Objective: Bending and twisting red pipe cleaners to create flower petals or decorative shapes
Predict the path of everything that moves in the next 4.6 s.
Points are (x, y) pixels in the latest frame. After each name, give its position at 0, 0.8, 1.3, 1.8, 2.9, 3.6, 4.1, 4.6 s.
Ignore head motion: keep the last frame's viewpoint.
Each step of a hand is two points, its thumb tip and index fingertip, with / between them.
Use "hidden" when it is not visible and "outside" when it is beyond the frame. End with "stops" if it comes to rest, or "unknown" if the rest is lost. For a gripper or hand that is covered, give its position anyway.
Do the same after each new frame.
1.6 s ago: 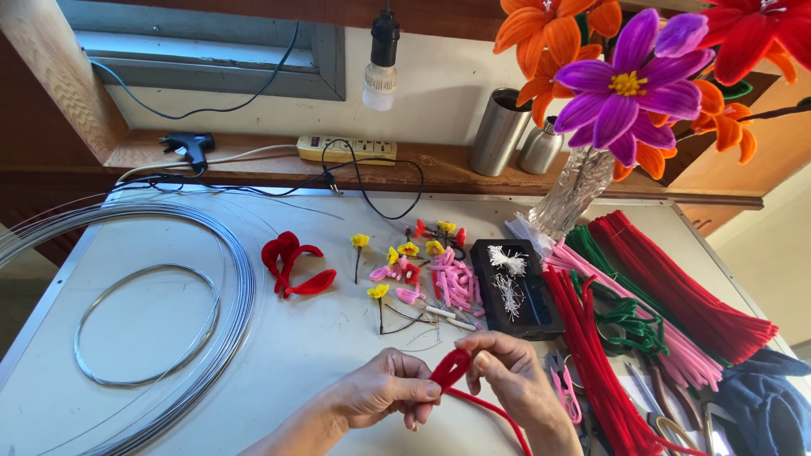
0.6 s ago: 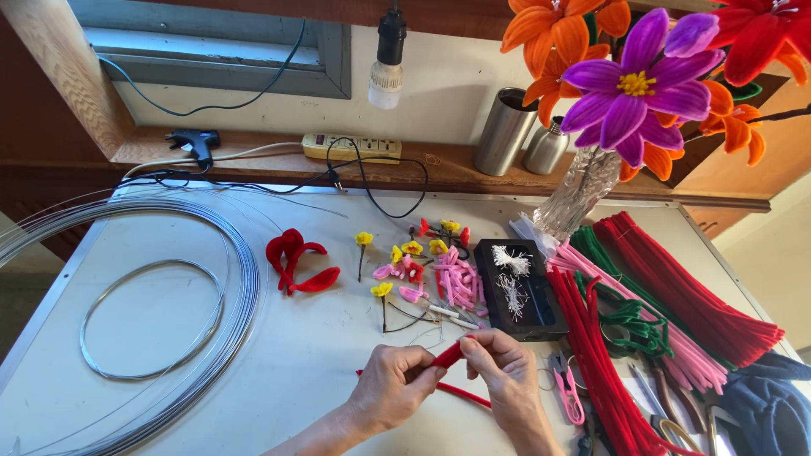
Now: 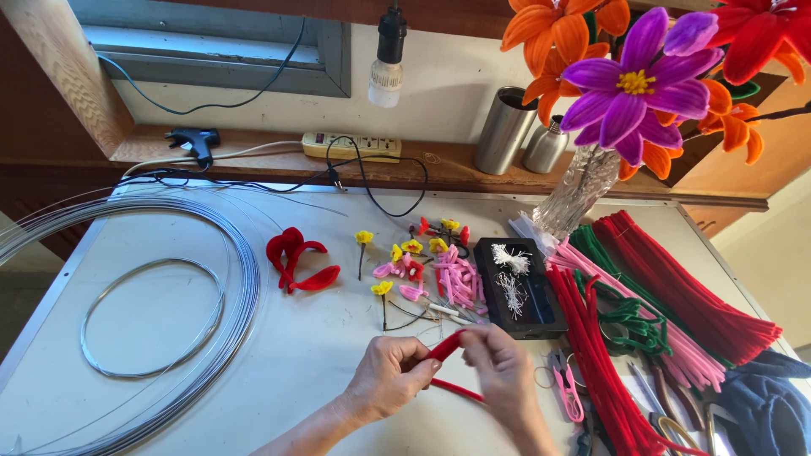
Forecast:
folded red pipe cleaner petal: (444, 348) (451, 358) (441, 357) (413, 345) (434, 347) (434, 382) (436, 365) (438, 376)
long red pipe cleaner: (459, 390) (459, 390) (459, 390) (459, 390) (434, 361) (448, 374) (447, 355) (454, 357)
left hand: (439, 363)/(433, 378) (450, 372)/(451, 381) (431, 367)/(430, 375) (416, 338)/(418, 334) (422, 341)/(429, 316) (440, 356)/(452, 350) (428, 341)/(438, 325) (433, 352)/(439, 336)
right hand: (466, 340)/(458, 337) (470, 342)/(466, 348) (465, 348)/(457, 348) (444, 371)/(446, 362) (444, 360)/(435, 356) (454, 354)/(456, 357) (460, 344)/(452, 334) (449, 348)/(440, 348)

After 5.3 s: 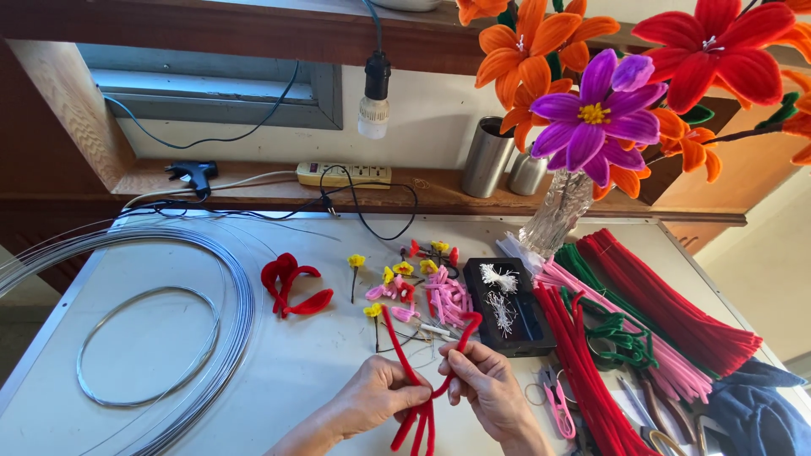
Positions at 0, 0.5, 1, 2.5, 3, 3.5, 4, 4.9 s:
folded red pipe cleaner petal: (419, 418) (427, 393) (412, 439) (410, 398) (410, 396) (411, 397) (415, 406) (427, 410)
long red pipe cleaner: (437, 390) (435, 366) (435, 414) (435, 366) (433, 360) (432, 365) (458, 367) (489, 366)
left hand: (429, 392)/(432, 394) (422, 365)/(431, 354) (428, 419)/(427, 425) (425, 372)/(439, 387) (424, 370)/(432, 367) (426, 375)/(421, 381) (433, 395)/(424, 401) (442, 397)/(441, 414)
right hand: (452, 355)/(441, 353) (453, 356)/(449, 348) (450, 381)/(431, 363) (448, 366)/(442, 355) (442, 358)/(432, 368) (440, 366)/(435, 370) (462, 353)/(450, 352) (552, 322)/(532, 325)

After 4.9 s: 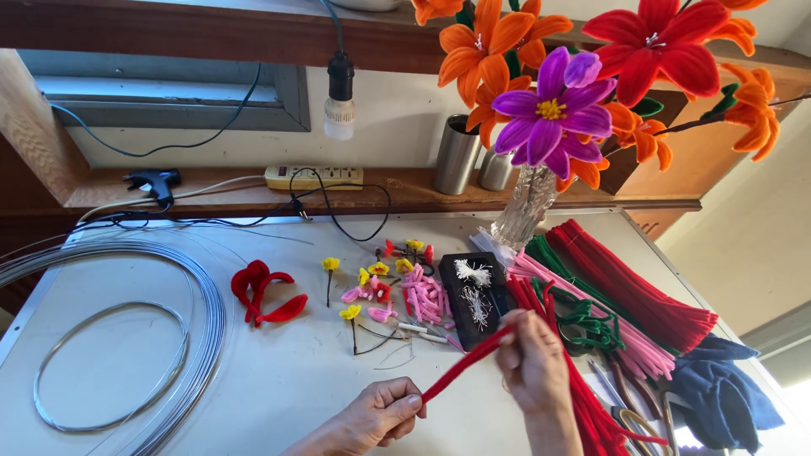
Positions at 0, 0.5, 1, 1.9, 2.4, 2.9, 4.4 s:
folded red pipe cleaner petal: (408, 410) (390, 388) (385, 378) (396, 383) (400, 386) (394, 382) (374, 355)
long red pipe cleaner: (464, 364) (436, 333) (424, 335) (439, 347) (447, 356) (431, 342) (403, 328)
left hand: (422, 396)/(422, 414) (403, 366)/(405, 384) (399, 366)/(402, 377) (407, 378)/(405, 381) (411, 382)/(412, 387) (404, 370)/(408, 385) (385, 349)/(377, 364)
right hand: (525, 315)/(507, 319) (463, 350)/(465, 330) (490, 323)/(489, 323) (492, 324)/(487, 315) (504, 327)/(505, 335) (451, 362)/(444, 332) (463, 346)/(465, 340)

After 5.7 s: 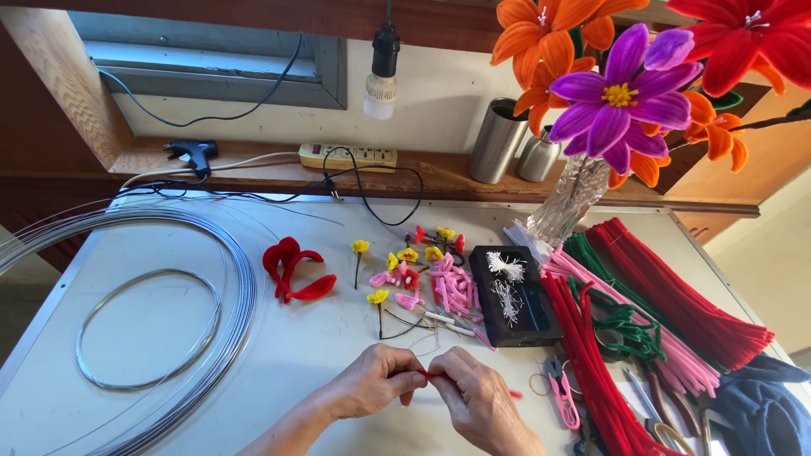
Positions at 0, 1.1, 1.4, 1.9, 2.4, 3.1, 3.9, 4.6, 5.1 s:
long red pipe cleaner: (435, 376) (454, 356) (452, 358) (461, 332) (433, 368) (427, 351) (462, 326) (444, 321) (442, 325)
left hand: (425, 378)/(421, 392) (430, 373)/(434, 384) (431, 376)/(432, 391) (429, 378)/(431, 380) (427, 377)/(426, 388) (418, 362)/(418, 377) (428, 372)/(427, 375) (437, 373)/(439, 369) (409, 352)/(426, 326)
right hand: (434, 378)/(432, 378) (465, 372)/(454, 365) (438, 378)/(431, 369) (439, 367)/(450, 385) (437, 372)/(434, 349) (470, 358)/(456, 348) (436, 367)/(436, 371) (442, 362)/(436, 363) (443, 364)/(441, 366)

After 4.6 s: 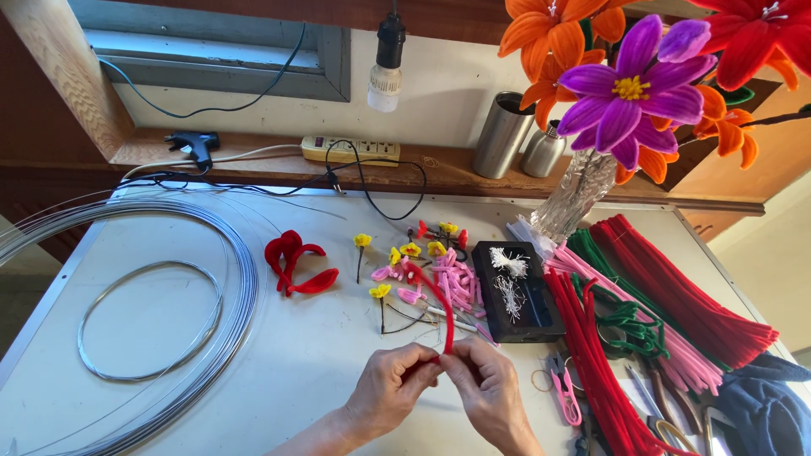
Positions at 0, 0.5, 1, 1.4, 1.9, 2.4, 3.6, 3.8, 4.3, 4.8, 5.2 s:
folded red pipe cleaner petal: (419, 369) (424, 376) (423, 385) (414, 386) (407, 352) (421, 376) (432, 374) (434, 375) (419, 403) (426, 386) (420, 400)
long red pipe cleaner: (447, 317) (445, 321) (438, 365) (431, 352) (414, 346) (423, 394) (451, 354) (451, 356) (442, 377) (443, 367) (439, 373)
left hand: (439, 369)/(441, 365) (412, 347)/(429, 321) (431, 366)/(436, 380) (432, 364)/(437, 371) (407, 332)/(419, 330) (441, 375)/(443, 377) (425, 363)/(426, 377) (426, 372)/(430, 379) (430, 393)/(429, 388) (436, 376)/(441, 373) (430, 379)/(430, 391)
right hand: (445, 358)/(439, 359) (446, 360)/(443, 362) (444, 364)/(445, 376) (449, 360)/(445, 355) (415, 375)/(413, 373) (438, 368)/(436, 371) (451, 351)/(450, 361) (451, 353)/(450, 366) (435, 369)/(437, 381) (439, 363)/(441, 372) (435, 370)/(437, 380)

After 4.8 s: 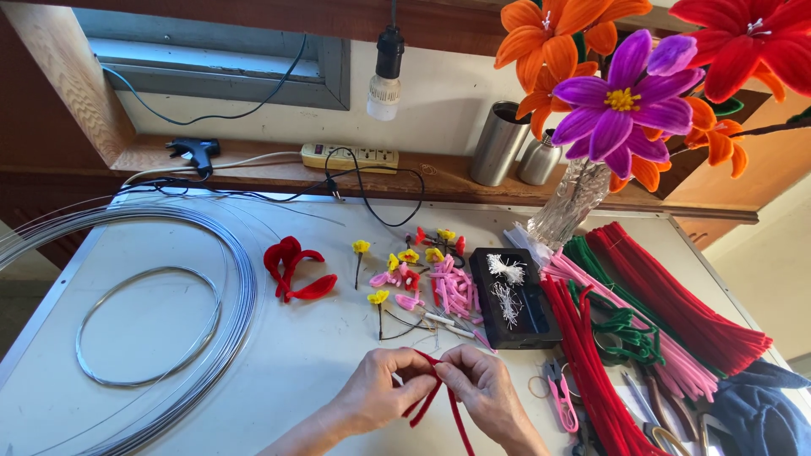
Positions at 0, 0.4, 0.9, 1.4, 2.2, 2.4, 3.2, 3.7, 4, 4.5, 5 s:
folded red pipe cleaner petal: (424, 390) (419, 404) (417, 393) (420, 381) (428, 377) (433, 376) (438, 375) (427, 395) (428, 374) (419, 365) (414, 365)
long red pipe cleaner: (442, 371) (438, 377) (433, 374) (432, 355) (434, 356) (431, 362) (441, 353) (435, 373) (418, 349) (406, 337) (425, 344)
left hand: (435, 380)/(440, 378) (429, 383)/(429, 395) (412, 387)/(419, 393) (416, 376)/(414, 370) (414, 378)/(414, 379) (415, 395)/(420, 385) (398, 377)/(414, 374) (438, 382)/(444, 363) (419, 350)/(427, 350) (402, 335)/(409, 339) (410, 335)/(432, 333)
right hand: (438, 367)/(440, 377) (434, 375)/(436, 384) (429, 366)/(429, 378) (420, 369)/(411, 369) (426, 378)/(417, 379) (425, 383)/(410, 383) (427, 387)/(412, 378) (426, 406)/(410, 409) (423, 391)/(415, 384) (413, 381)/(405, 365) (409, 405)/(405, 396)

